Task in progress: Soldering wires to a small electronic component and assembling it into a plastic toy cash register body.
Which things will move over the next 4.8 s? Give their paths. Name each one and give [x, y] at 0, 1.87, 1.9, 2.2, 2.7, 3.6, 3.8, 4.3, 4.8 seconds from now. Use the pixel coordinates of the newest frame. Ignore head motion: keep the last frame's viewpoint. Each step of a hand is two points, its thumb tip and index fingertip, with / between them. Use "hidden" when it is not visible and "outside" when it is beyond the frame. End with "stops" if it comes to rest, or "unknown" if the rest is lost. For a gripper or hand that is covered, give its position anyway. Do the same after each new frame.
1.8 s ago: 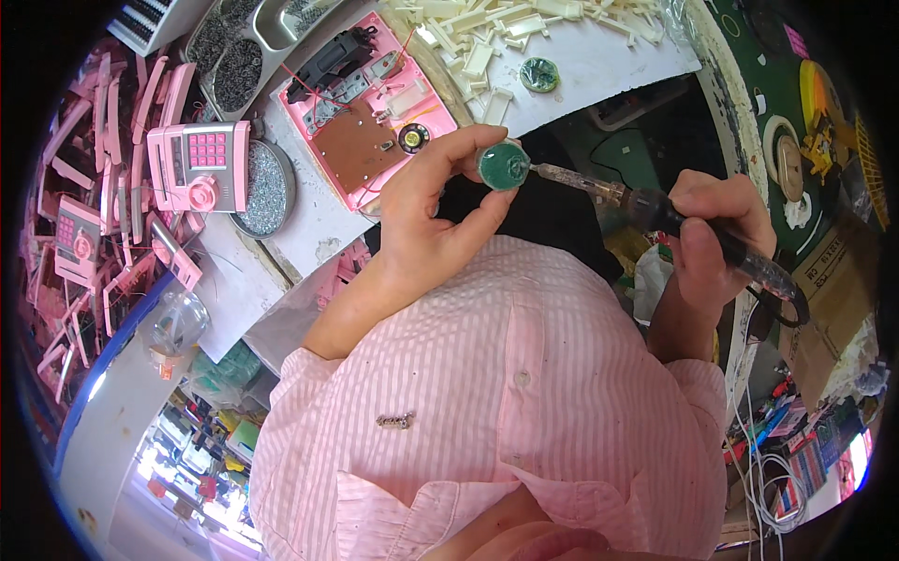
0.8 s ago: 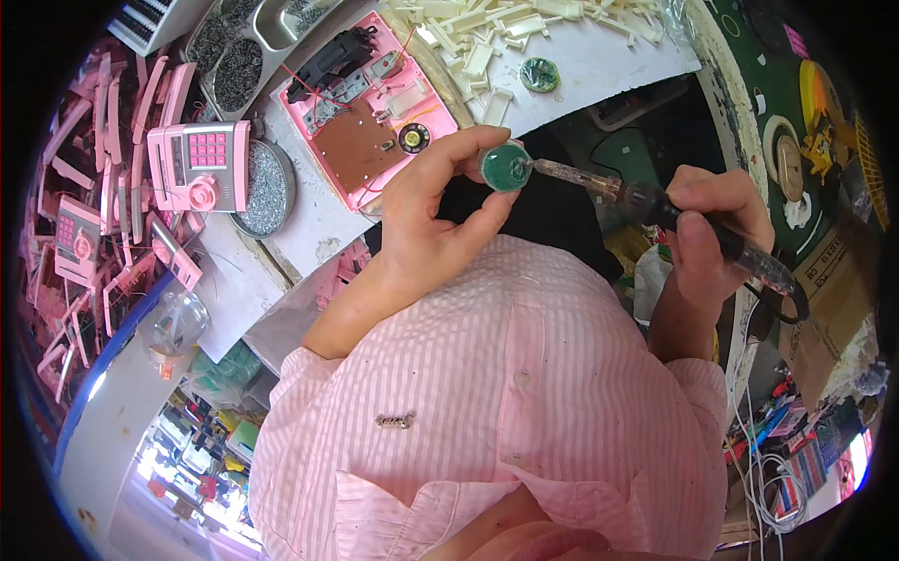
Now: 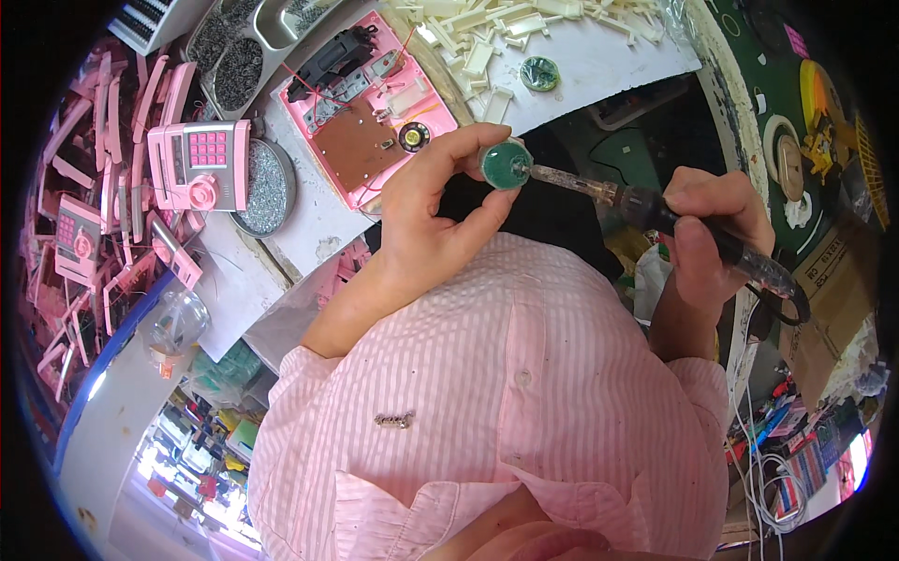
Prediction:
black soldering iron: [653, 212] [655, 221] [655, 222] [660, 220] [821, 218] [862, 197] hidden hidden hidden
small round green container: [506, 164] [504, 164] [504, 164] [504, 164] [476, 161] [499, 158] [485, 155] [475, 155] [498, 167]
left hand: [502, 186]/[491, 130] [501, 188]/[490, 130] [501, 188]/[490, 130] [499, 188]/[489, 130] [486, 183]/[473, 127] [502, 183]/[488, 126] [494, 179]/[473, 121] [483, 180]/[461, 125] [499, 194]/[486, 134]
right hand: [673, 221]/[678, 199] [670, 227]/[677, 210] [671, 228]/[677, 211] [681, 229]/[686, 207] [822, 234]/[824, 230] [850, 179]/[848, 186] unknown

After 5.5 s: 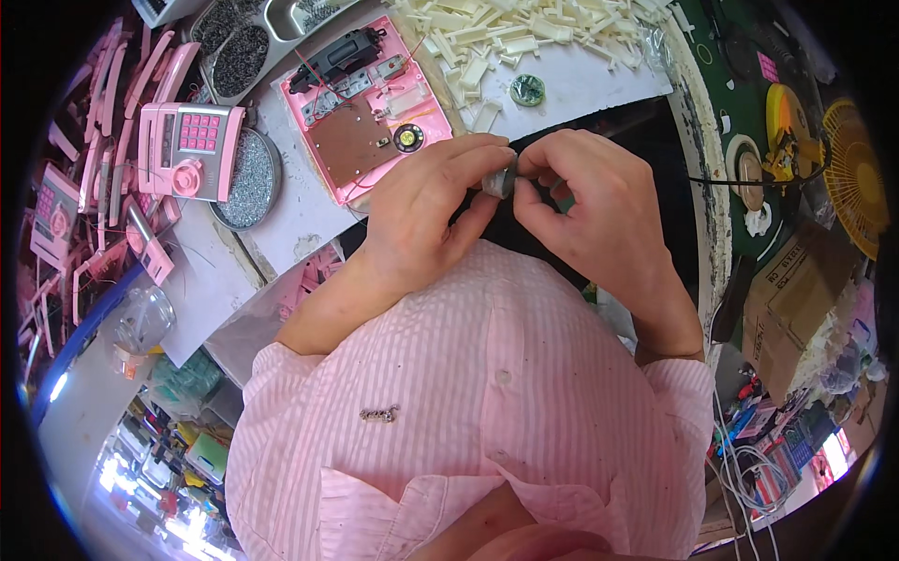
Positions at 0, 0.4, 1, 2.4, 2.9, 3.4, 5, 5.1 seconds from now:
small round green container: [500, 180] [503, 176] [502, 175] [503, 176] [499, 175] [499, 177] [518, 177] [517, 177]
left hand: [487, 193]/[502, 151] [490, 191]/[503, 149] [491, 190]/[504, 145] [493, 194]/[503, 149] [494, 196]/[496, 146] [501, 208]/[495, 145] [499, 194]/[531, 146] [500, 193]/[530, 146]
right hand: [526, 183]/[538, 175] [531, 181]/[543, 174] [527, 185]/[540, 174] [526, 187]/[539, 175] [544, 177]/[552, 171] [549, 178]/[546, 163] [560, 203]/[545, 180] [555, 206]/[539, 182]

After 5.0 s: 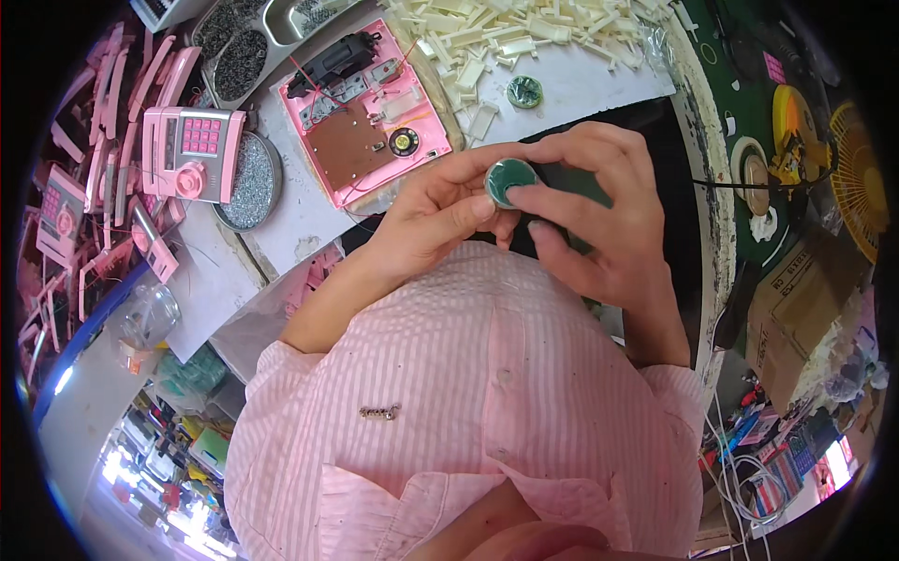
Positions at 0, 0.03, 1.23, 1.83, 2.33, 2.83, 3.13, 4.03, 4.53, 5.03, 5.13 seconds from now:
small round green container: [510, 182] [509, 182] [515, 172] [509, 159] [533, 163] [656, 96] [704, 70] [693, 62] [699, 67] [683, 59] [683, 59]
left hand: [490, 199]/[525, 150] [490, 199]/[525, 150] [505, 179]/[509, 148] [497, 163]/[501, 129] [523, 164]/[526, 136] [530, 156]/[533, 115] [484, 158]/[495, 125] [386, 173]/[388, 158] [379, 175]/[379, 162] [320, 166]/[320, 148] [312, 169]/[309, 152]
right hand: [553, 209]/[535, 186] [548, 211]/[529, 188] [518, 185]/[520, 179] [622, 162]/[604, 151] [596, 169]/[598, 152] [646, 116]/[663, 84] [693, 72]/[712, 62] [703, 89]/[702, 96] [694, 75]/[699, 48] [572, 98]/[549, 92] [527, 77]/[499, 62]

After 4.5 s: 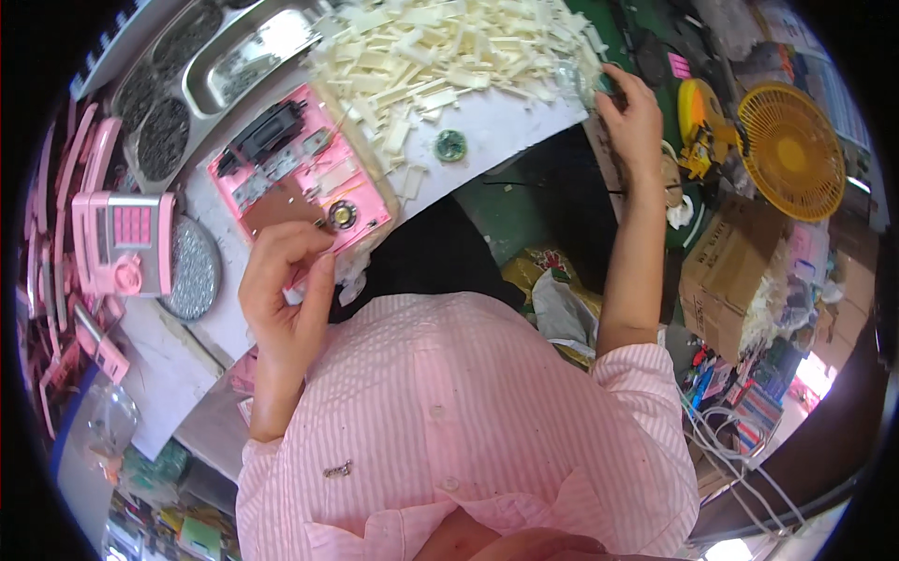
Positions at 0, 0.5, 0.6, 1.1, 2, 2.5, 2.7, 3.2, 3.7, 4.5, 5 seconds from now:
black soldering iron: [721, 102] [721, 102] [721, 102] [721, 102] [721, 102] [720, 103] [720, 102] [646, 101] [469, 133] [428, 154] [422, 156]
left hand: [324, 254]/[323, 242] [261, 250]/[259, 232] [253, 254]/[248, 237] [248, 224]/[247, 215] [299, 184]/[299, 176] [280, 191]/[279, 183] [281, 209]/[281, 198] [296, 223]/[290, 216] [316, 166]/[307, 154] stops
right hand: [601, 93]/[606, 66] [498, 151]/[476, 148] [456, 138]/[430, 127] [351, 127]/[335, 113] [585, 103]/[583, 87] [705, 84]/[705, 89] [732, 107]/[735, 115] [678, 119]/[652, 87] [473, 148]/[491, 113] [429, 165]/[441, 137] [422, 167]/[433, 140]

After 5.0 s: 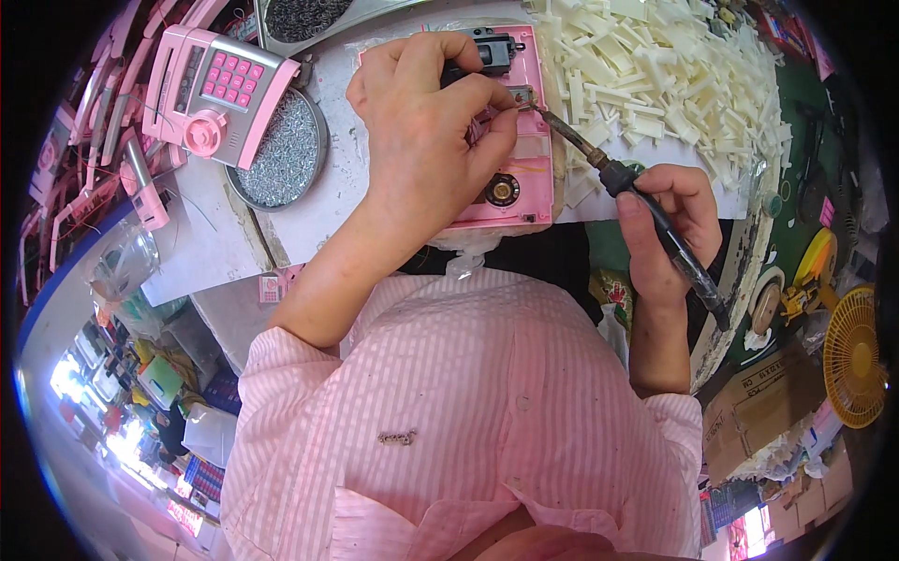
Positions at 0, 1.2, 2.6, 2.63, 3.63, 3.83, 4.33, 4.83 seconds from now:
black soldering iron: [625, 188] [623, 198] [625, 185] [625, 184] [610, 188] [618, 190] [634, 196] [636, 216]
right hand: [616, 196]/[641, 177] [607, 208]/[634, 187] [607, 194]/[634, 172] [606, 192]/[632, 171] [586, 193]/[613, 177] [593, 197]/[620, 182] [609, 203]/[639, 189] [609, 215]/[638, 201]

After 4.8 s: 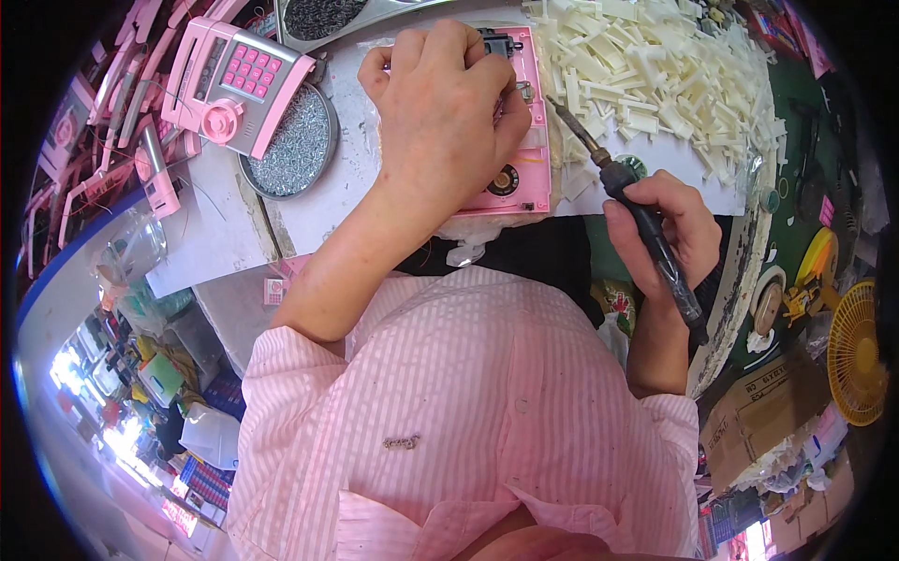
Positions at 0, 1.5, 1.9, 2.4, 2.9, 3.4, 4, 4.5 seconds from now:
black soldering iron: [627, 194] [616, 175] [611, 174] [617, 175] [625, 177] [616, 190] [608, 192] [617, 193]
right hand: [604, 203]/[631, 187] [591, 186]/[620, 171] [586, 186]/[614, 167] [593, 184]/[621, 169] [601, 189]/[630, 175] [596, 200]/[623, 186] [587, 201]/[615, 186] [597, 203]/[624, 191]

